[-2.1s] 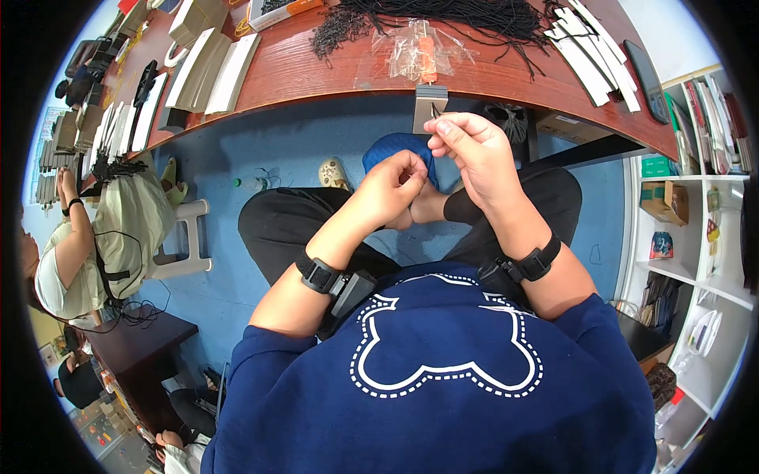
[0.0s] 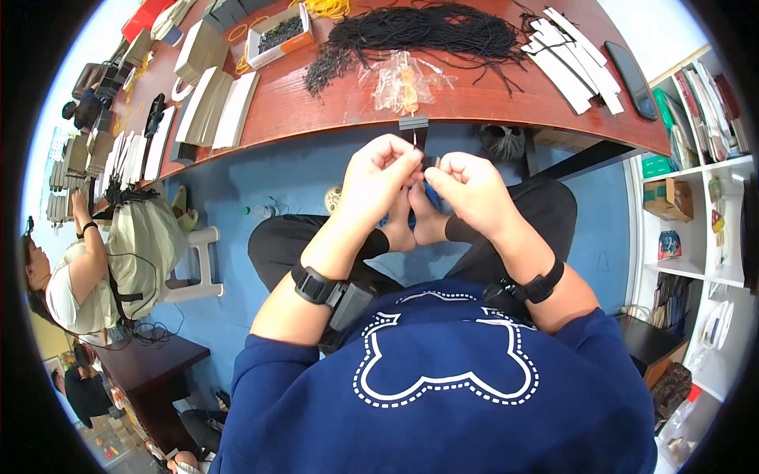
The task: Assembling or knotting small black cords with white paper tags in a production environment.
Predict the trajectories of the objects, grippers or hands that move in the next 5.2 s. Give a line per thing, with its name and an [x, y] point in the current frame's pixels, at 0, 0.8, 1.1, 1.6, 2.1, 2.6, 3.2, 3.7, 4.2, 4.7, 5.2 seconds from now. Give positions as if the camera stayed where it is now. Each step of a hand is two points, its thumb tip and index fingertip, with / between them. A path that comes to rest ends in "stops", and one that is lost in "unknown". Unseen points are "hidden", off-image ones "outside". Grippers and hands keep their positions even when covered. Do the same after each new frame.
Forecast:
gray and white paper tag: [427, 164] [429, 227] [417, 223] [554, 66] hidden hidden hidden hidden hidden hidden hidden
black cord: [416, 145] [429, 219] [405, 213] hidden hidden hidden hidden hidden hidden hidden hidden
gray and white paper tag: hidden hidden hidden hidden [231, 94] [240, 81] [413, 152] [415, 140] stops
black cord: hidden hidden hidden hidden hidden hidden hidden [515, 77] [555, 108] [488, 145] [417, 188]
left hand: [419, 156]/[418, 156] [417, 232]/[423, 219] [394, 194]/[398, 200] [372, 184]/[399, 153] [229, 99]/[223, 84] [252, 112]/[237, 96] [407, 154]/[407, 150] [424, 183]/[430, 177] [440, 50]/[461, 55] [371, 166]/[376, 159] [416, 201]/[423, 194]
right hand: [428, 174]/[436, 188] [415, 231]/[406, 228] [419, 216]/[424, 233] [529, 44]/[544, 38] [536, 132]/[531, 119] [461, 203]/[455, 201] [432, 142]/[442, 142] [538, 93]/[543, 98] [648, 152]/[638, 162] [529, 166]/[516, 163] [425, 198]/[435, 185]

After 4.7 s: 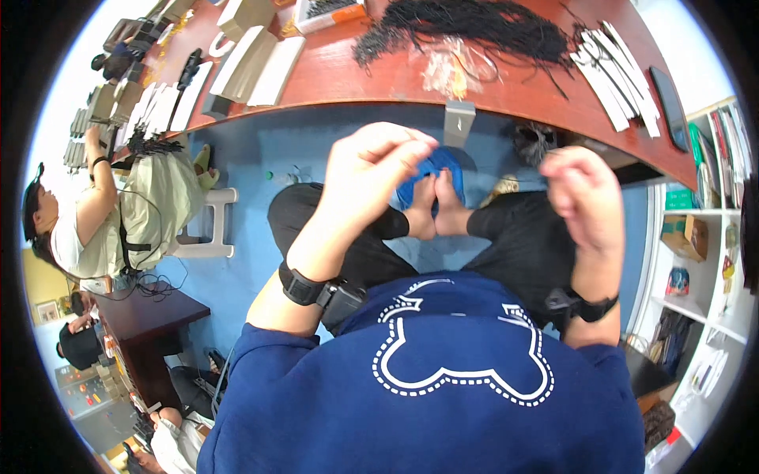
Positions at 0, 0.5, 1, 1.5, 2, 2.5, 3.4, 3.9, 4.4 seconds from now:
black cord: [532, 143] [456, 173] [463, 173] [469, 173] [470, 185] [453, 177] [455, 175] [456, 174] [461, 171]
small black safety pin: hidden hidden hidden hidden hidden [451, 195] [451, 177] [450, 176] [454, 165]
left hand: [414, 143]/[419, 137] [453, 185]/[460, 180] [446, 164]/[452, 152] [368, 81]/[353, 81] [379, 71]/[377, 63] [453, 183]/[459, 164] [443, 185]/[438, 149] [442, 190]/[441, 189] [445, 176]/[439, 178]
right hand: [569, 171]/[556, 166] [463, 184]/[474, 173] [466, 178]/[458, 180] [477, 181]/[476, 183] [482, 159]/[473, 154] [462, 173]/[455, 180] [461, 175]/[457, 171] [462, 174]/[462, 175] [461, 176]/[465, 182]

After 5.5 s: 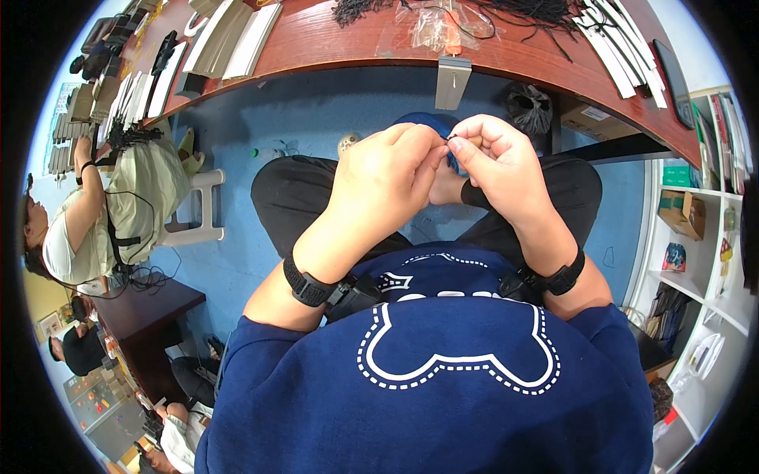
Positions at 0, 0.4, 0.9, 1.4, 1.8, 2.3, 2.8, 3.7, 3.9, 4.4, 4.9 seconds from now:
black cord: [449, 139] [448, 144] [447, 151] [444, 135] [440, 146] [436, 158] [427, 158] [437, 157] [437, 163] [416, 166] [400, 168]
left hand: [435, 152]/[431, 147] [432, 154]/[431, 152] [433, 155]/[435, 147] [431, 124]/[441, 126] [440, 129]/[443, 124] [418, 170]/[423, 164] [434, 166]/[429, 178] [441, 167]/[437, 166] [441, 174]/[436, 170] [428, 177]/[426, 177] [394, 184]/[388, 180]
right hand: [453, 140]/[451, 141] [452, 145]/[450, 146] [447, 155]/[443, 157] [453, 141]/[449, 140] [450, 137]/[444, 139] [445, 139]/[447, 138] [436, 167]/[434, 158] [452, 162]/[454, 155] [452, 165]/[454, 158] [432, 174]/[440, 169] [410, 172]/[404, 163]

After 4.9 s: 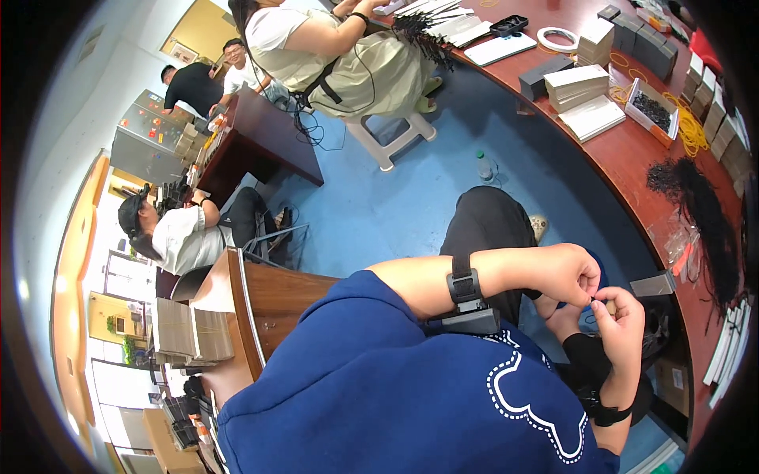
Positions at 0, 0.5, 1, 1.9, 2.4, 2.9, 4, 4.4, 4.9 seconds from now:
black cord: [594, 299] [611, 287] [638, 319] [568, 268] [552, 272] [596, 311] [539, 282] [548, 284] [551, 288]
left hand: [585, 303]/[583, 297] [591, 287]/[590, 278] [630, 319]/[644, 303] [559, 264]/[559, 262] [544, 267]/[542, 263] [597, 299]/[595, 298] [537, 274]/[540, 267] [546, 273]/[547, 266] [545, 272]/[544, 269]
right hand: [594, 306]/[597, 298] [605, 285]/[607, 286] [636, 322]/[640, 319] [570, 274]/[577, 270] [559, 273]/[565, 273] [605, 311]/[602, 303] [546, 270]/[548, 266] [554, 270]/[557, 267] [559, 275]/[561, 272]

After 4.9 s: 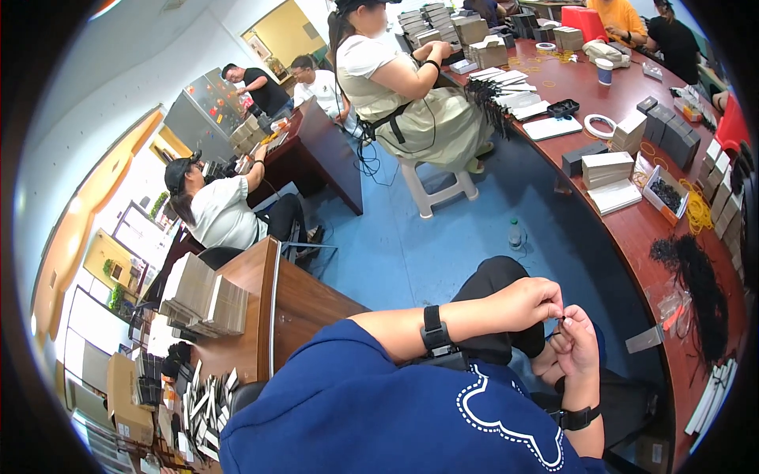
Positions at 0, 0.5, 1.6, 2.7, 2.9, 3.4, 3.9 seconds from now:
gray and white paper tag: [644, 340] [644, 340] [644, 340] [644, 340] [644, 340] [637, 342] [631, 355]
black cord: [557, 327] [551, 341] hidden [638, 341] [637, 348] [613, 358] [610, 365]
left hand: [556, 311]/[555, 309] [555, 328]/[562, 318] [581, 350]/[580, 343] [596, 366]/[595, 365] [596, 361]/[602, 356] [623, 347]/[642, 330] [626, 347]/[632, 346]
right hand: [566, 318]/[567, 316] [561, 322]/[561, 319] [598, 354]/[589, 354] [634, 351]/[636, 342] [632, 354]/[642, 346] [630, 357]/[648, 346] [627, 362]/[625, 362]

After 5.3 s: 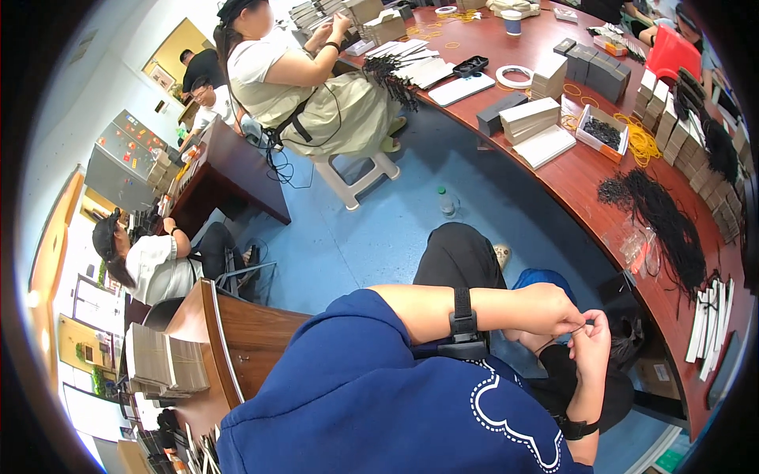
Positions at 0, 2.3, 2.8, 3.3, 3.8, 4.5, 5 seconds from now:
gray and white paper tag: hidden hidden hidden [563, 135] [602, 298] [606, 289] hidden
black cord: [658, 269] [658, 269] [658, 269] [658, 269] [658, 269] [647, 267] [651, 283]

